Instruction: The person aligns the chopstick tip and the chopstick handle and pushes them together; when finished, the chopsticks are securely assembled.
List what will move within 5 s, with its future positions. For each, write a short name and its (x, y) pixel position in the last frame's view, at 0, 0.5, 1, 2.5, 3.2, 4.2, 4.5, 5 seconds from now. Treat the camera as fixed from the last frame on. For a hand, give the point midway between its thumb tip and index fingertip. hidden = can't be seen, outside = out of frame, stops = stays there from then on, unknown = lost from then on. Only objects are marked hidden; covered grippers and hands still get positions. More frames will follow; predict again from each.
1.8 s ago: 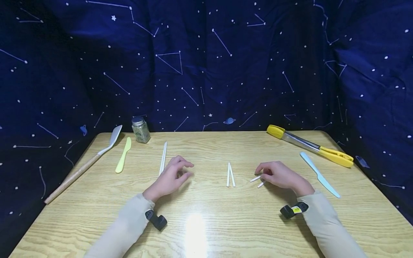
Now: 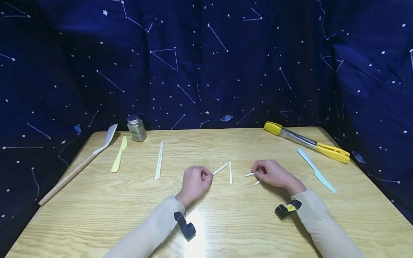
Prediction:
white chopstick tip: (252, 173) (253, 168) (252, 165) (243, 165) (242, 165) (242, 168) stops
right hand: (258, 173) (257, 169) (257, 165) (248, 165) (248, 164) (247, 168) stops

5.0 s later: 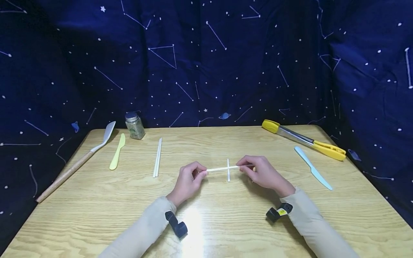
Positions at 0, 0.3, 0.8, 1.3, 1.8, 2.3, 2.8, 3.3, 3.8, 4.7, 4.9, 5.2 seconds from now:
white chopstick handle: (217, 169) (218, 170) (222, 177) (220, 193) (218, 189) (208, 174) (196, 165) (188, 164) (183, 165) stops
white chopstick tip: (239, 166) (243, 166) (241, 169) (236, 170) (227, 159) (211, 145) (194, 138) (187, 141) (187, 147) stops
left hand: (212, 172) (213, 172) (220, 177) (228, 189) (226, 184) (214, 172) (202, 163) (194, 163) (191, 166) (203, 162) (216, 173) (229, 175)
right hand: (243, 167) (245, 166) (241, 165) (241, 167) (249, 154) (251, 161) (259, 161) (259, 159) (258, 161) (257, 167) (259, 169) (261, 173)

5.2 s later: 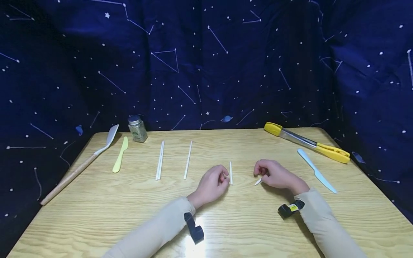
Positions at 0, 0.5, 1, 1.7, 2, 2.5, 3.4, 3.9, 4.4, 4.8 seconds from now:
white chopstick handle: (231, 173) (231, 171) (232, 172) (231, 170) (226, 178) (218, 172) (219, 172) (219, 172) (220, 173) (219, 176)
white chopstick tip: (259, 181) (259, 179) (256, 176) (251, 169) (244, 165) (243, 167) (240, 166) (239, 165) (240, 168) (238, 172)
left hand: (232, 178) (238, 175) (233, 176) (231, 175) (225, 182) (216, 175) stops
right hand: (264, 175) (263, 176) (259, 177) (255, 170) (249, 168) (248, 169) (243, 169) (245, 169) (244, 170) (243, 173)

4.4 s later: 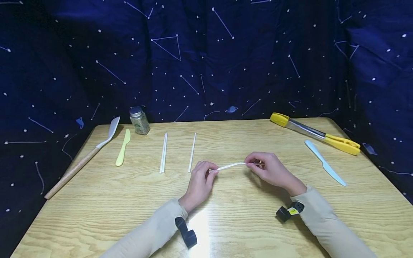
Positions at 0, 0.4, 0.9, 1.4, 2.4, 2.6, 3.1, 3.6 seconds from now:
white chopstick handle: (225, 167) (224, 170) (223, 177) (231, 184) (209, 171) (201, 160) (191, 156) (190, 160)
white chopstick tip: (248, 164) (247, 167) (245, 172) (247, 174) (207, 142) (198, 136) (193, 140) (196, 142)
left hand: (222, 169) (222, 171) (222, 180) (232, 189) (216, 169) (208, 158) (201, 157) (196, 158)
right hand: (251, 164) (249, 167) (247, 173) (245, 176) (248, 164) (247, 164) (248, 168) (245, 177)

